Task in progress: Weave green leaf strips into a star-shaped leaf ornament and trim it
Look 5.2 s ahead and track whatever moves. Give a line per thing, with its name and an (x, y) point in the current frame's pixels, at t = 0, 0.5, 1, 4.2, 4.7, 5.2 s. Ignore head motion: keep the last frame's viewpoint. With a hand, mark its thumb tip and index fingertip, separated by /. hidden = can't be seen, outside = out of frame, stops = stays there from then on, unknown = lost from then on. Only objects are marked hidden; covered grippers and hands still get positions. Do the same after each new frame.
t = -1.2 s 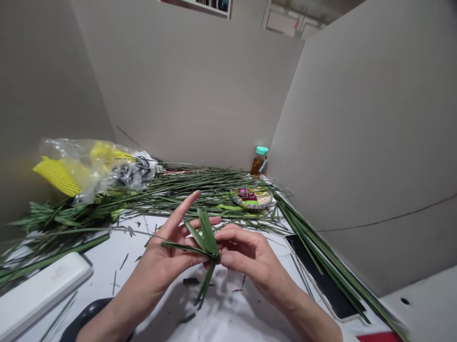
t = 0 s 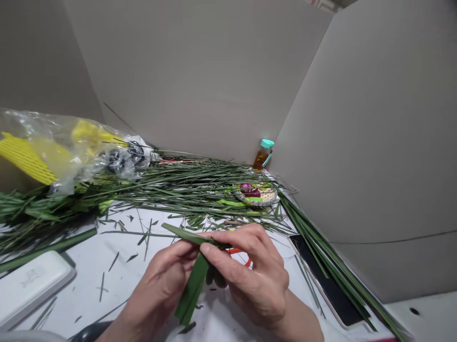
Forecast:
woven green leaf ornament: (201, 255) (201, 251) (198, 261) (200, 255) (198, 244) (202, 257)
left hand: (191, 252)/(210, 246) (209, 259)/(211, 252) (206, 265)/(210, 268) unknown
right hand: (219, 254)/(199, 249) (219, 256)/(211, 239) (207, 267)/(204, 255) (202, 255)/(205, 261) (198, 246)/(207, 249) (209, 260)/(216, 270)

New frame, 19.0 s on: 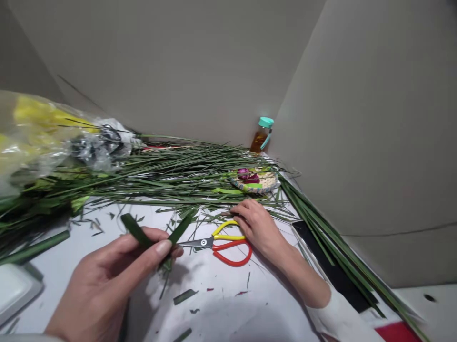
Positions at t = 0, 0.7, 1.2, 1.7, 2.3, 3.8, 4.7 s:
woven green leaf ornament: hidden (166, 258) (174, 260) (169, 255) (165, 261) (173, 262) (176, 261)
wooden-handled awl: hidden (230, 213) (238, 207) (235, 209) (206, 240) (233, 268) (231, 253)
right hand: (236, 216)/(228, 215) (236, 213)/(231, 215) (238, 211)/(235, 209) (231, 212)/(227, 206) (192, 245)/(204, 255) (203, 269)/(199, 275) (208, 252)/(198, 258)

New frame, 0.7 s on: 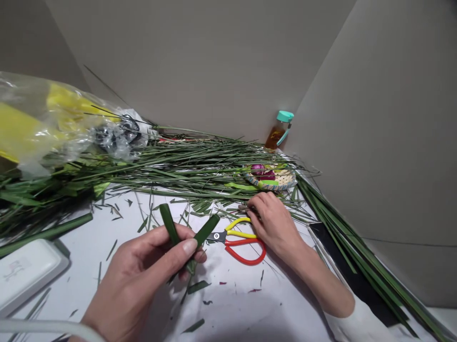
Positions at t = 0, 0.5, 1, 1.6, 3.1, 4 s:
woven green leaf ornament: (186, 247) (192, 249) (188, 244) (186, 250) (192, 251) (195, 251)
wooden-handled awl: (244, 208) (257, 202) (254, 204) (229, 232) (263, 265) (257, 249)
left hand: (197, 236)/(193, 245) (204, 241)/(194, 242) (202, 238)/(198, 244) (205, 241)/(203, 247) (203, 249)/(202, 253) (208, 244)/(206, 245)
right hand: (251, 208)/(246, 211) (256, 207)/(253, 204) (249, 206)/(246, 200) (217, 236)/(226, 248) (227, 262)/(228, 268) (232, 245)/(223, 250)

